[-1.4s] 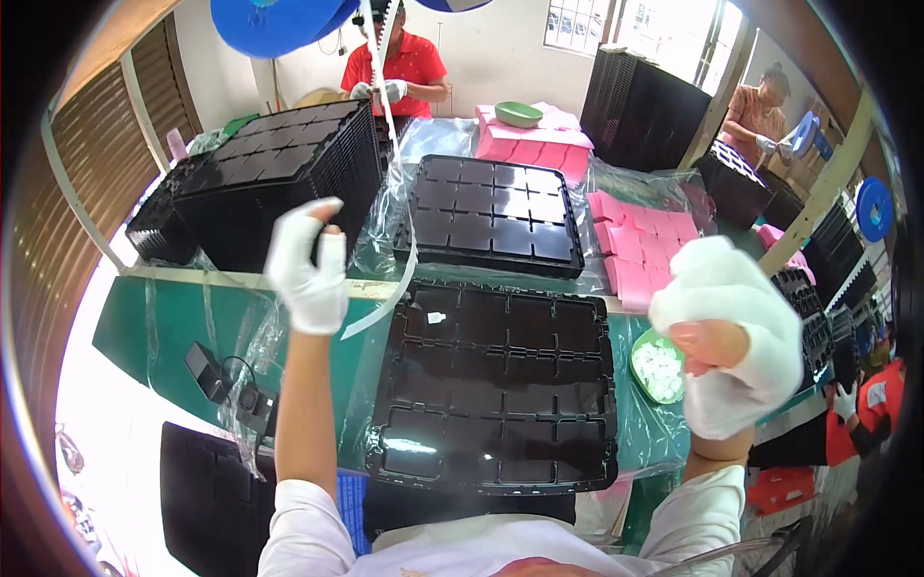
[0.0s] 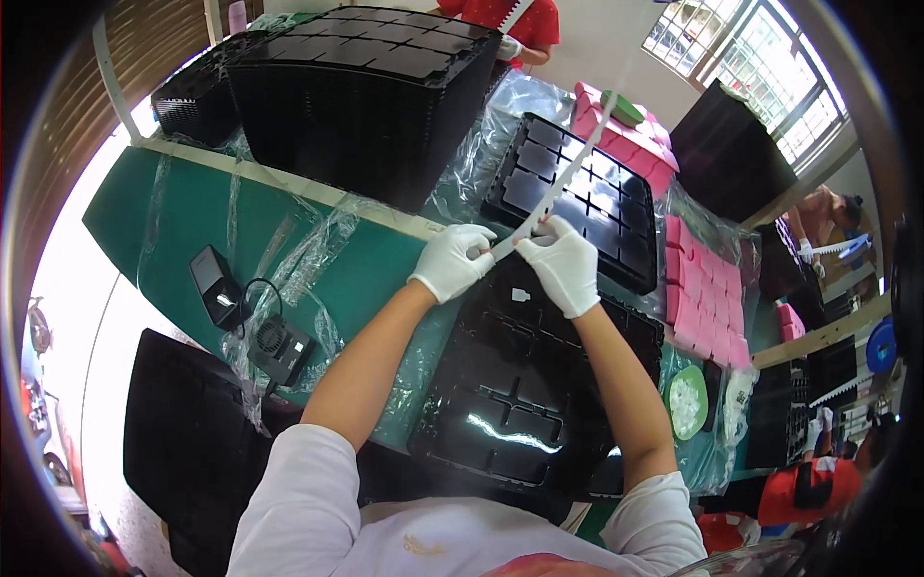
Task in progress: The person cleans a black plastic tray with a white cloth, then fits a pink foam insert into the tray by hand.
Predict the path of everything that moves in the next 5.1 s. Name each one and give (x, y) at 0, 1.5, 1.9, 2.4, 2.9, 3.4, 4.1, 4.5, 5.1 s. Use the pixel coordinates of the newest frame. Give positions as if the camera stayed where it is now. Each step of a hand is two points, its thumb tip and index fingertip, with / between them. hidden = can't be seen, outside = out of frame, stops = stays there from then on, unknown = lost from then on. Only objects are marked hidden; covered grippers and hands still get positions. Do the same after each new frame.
long white notched label strip: (563, 180) (534, 159) (547, 160) (498, 176) (487, 175) (493, 178) (499, 187) (524, 177) (494, 190)
small white label tab: hidden hidden (506, 234) (646, 346) hidden hidden hidden hidden hidden
left hand: (495, 257)/(488, 255) (491, 239)/(496, 238) (492, 246)/(495, 244) (485, 246)/(485, 239) (480, 246)/(481, 236) (484, 248)/(483, 239) (486, 248)/(488, 239) (492, 250)/(491, 240) (483, 245)/(483, 238)
right hand: (527, 236)/(541, 228) (501, 227)/(496, 229) (524, 232)/(518, 237) (655, 348)/(653, 353) (643, 355)/(654, 356) (646, 350)/(646, 349) (687, 336)/(684, 334) (500, 239)/(507, 237) (652, 334)/(654, 345)

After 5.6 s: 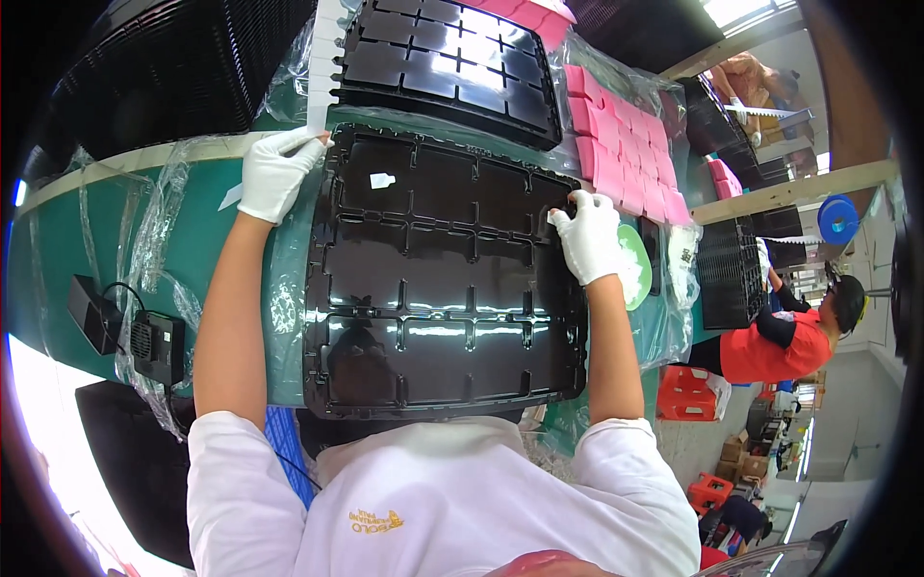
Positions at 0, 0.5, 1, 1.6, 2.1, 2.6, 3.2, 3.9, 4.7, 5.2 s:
long white notched label strip: (322, 69) (316, 44) (326, 22) (351, 29) (362, 47) (292, 77) (274, 72) (282, 29) (400, 34) (432, 49)
small white label tab: hidden hidden hidden hidden hidden (561, 339) (548, 357) stops
left hand: (326, 142)/(328, 132) (323, 147)/(321, 138) (326, 149)/(323, 139) (333, 160)/(340, 145) (337, 156)/(337, 151) (310, 134)/(308, 126) (299, 140)/(299, 128) (311, 153)/(308, 145) (340, 166)/(336, 158) (342, 177)/(341, 162)
right hand: (562, 215)/(574, 204) (551, 239)/(552, 215) (322, 118)/(329, 105) (340, 118)/(343, 116) (354, 137)/(365, 160) (565, 339)/(578, 341) (561, 356)/(586, 343) (559, 315)/(574, 309) (360, 139)/(354, 147) (385, 128)/(373, 144)

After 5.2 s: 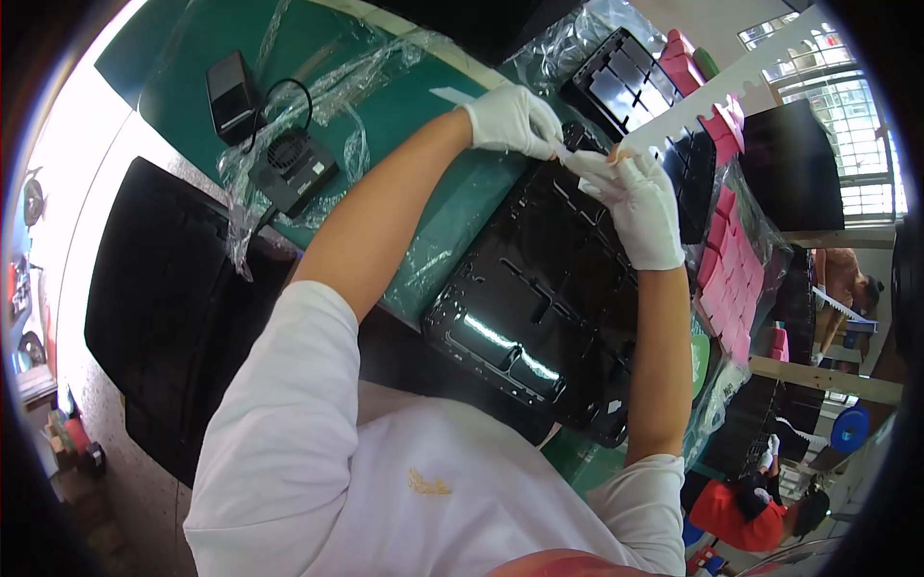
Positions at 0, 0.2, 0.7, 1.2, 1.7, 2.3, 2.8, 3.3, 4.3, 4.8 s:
long white notched label strip: (679, 118) (685, 144) (628, 299) (571, 253) (573, 149) (434, 93) (489, 94) stops
left hand: (548, 158)/(552, 145) (532, 155)/(562, 132) (535, 57)/(570, 76) (528, 64)/(554, 83) (525, 94)/(536, 94) (360, 147)/(346, 129) (575, 115)/(579, 107) (593, 148)/(592, 137) (597, 141)/(591, 141) (611, 139)/(598, 134)
right hand: (628, 150)/(607, 154) (629, 178)/(610, 177) (528, 331)/(520, 328) (507, 350)/(501, 338) (584, 207)/(566, 183) (632, 360)/(639, 349) (553, 300)/(588, 250) (578, 235)/(593, 194) (610, 200)/(602, 191) (601, 197)/(602, 191)

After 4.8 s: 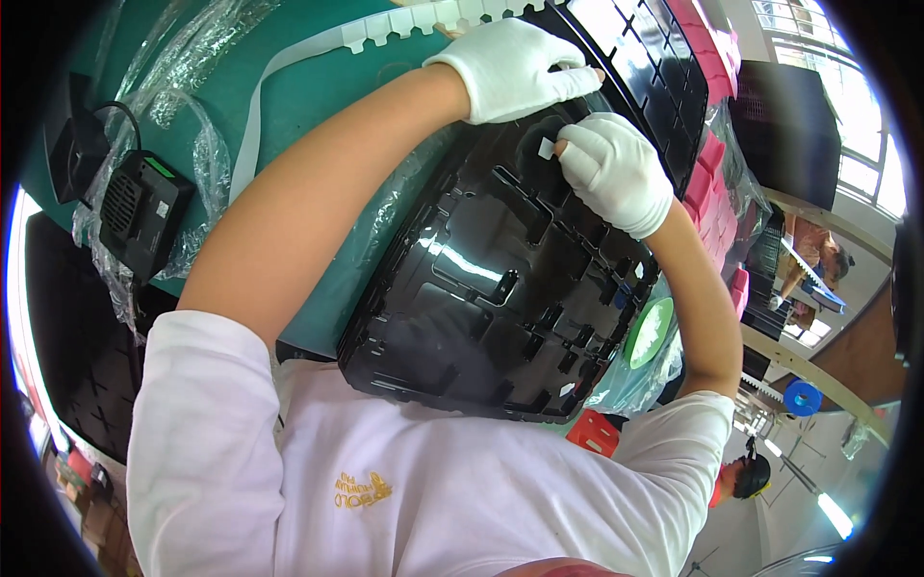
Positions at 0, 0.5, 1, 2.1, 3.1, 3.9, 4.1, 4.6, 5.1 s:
small white label tab: (547, 149) (651, 143) hidden hidden hidden hidden hidden hidden hidden
left hand: (592, 83)/(571, 69) (604, 93)/(605, 78) (577, 79)/(579, 67) (588, 80)/(577, 73) (547, 79)/(546, 65) (546, 103)/(548, 77) stops
right hand: (569, 158)/(571, 153) (662, 151)/(660, 146) (668, 322)/(668, 321) (645, 273)/(644, 270) (647, 295)/(654, 282) (648, 338)/(654, 345) (633, 264)/(659, 280) (630, 268)/(644, 273) (656, 322)/(654, 321)

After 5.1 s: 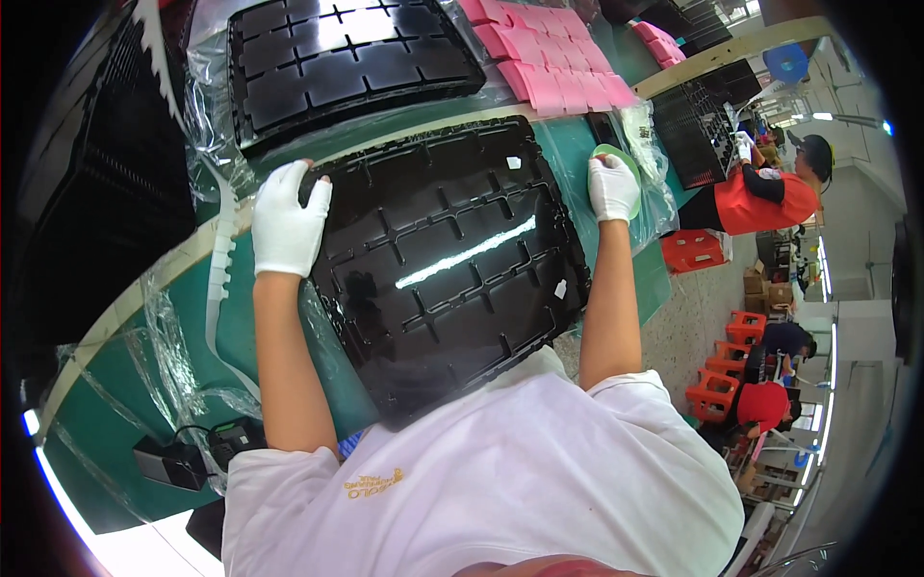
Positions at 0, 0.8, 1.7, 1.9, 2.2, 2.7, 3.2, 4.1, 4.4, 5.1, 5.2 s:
left hand: (327, 180)/(312, 165) (308, 183)/(303, 167) (288, 184)/(284, 170) (288, 187)/(286, 169) (288, 187)/(286, 173) (279, 187)/(278, 174) (284, 181)/(282, 169) (292, 179)/(288, 165) stops
right hand: (597, 160)/(597, 159) (652, 186)/(655, 194) (633, 197)/(633, 198) (602, 202)/(618, 200) (635, 191)/(658, 199) (637, 192)/(634, 206) (609, 196)/(610, 207) (561, 292)/(572, 276) (561, 284)/(570, 275) (571, 287)/(575, 282) (573, 284)/(580, 282)

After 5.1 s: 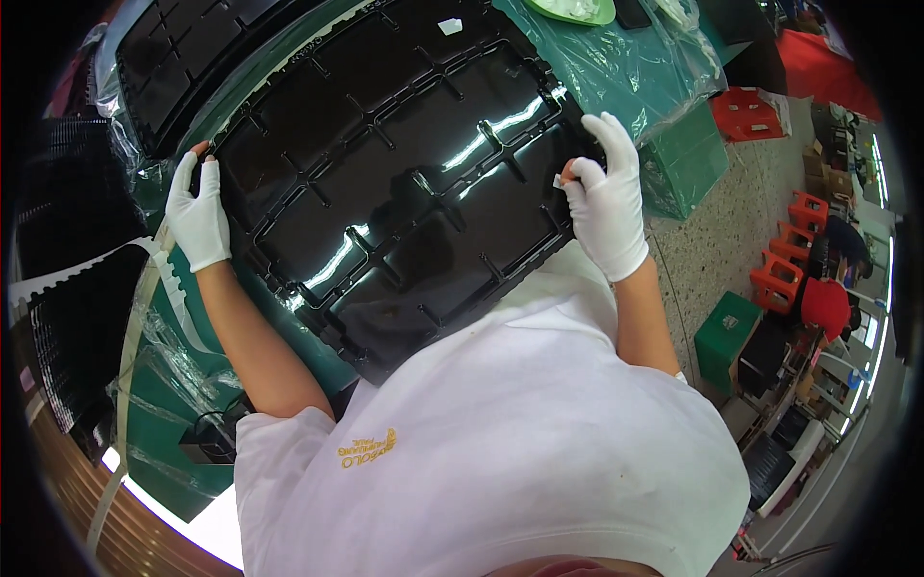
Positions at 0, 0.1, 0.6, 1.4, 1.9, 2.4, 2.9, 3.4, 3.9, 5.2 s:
small white label tab: (450, 26) (450, 26) (450, 26) (470, 25) (467, 26) (472, 29) (472, 30) (472, 32) (474, 28) hidden
right hand: (579, 170)/(583, 164) (578, 168)/(585, 165) outside (486, 22)/(512, 27) (479, 22)/(493, 29) (476, 24)/(491, 22) (467, 20)/(509, 6) (478, 28)/(476, 11) (496, 8)/(507, 6) (465, 34)/(475, 33)

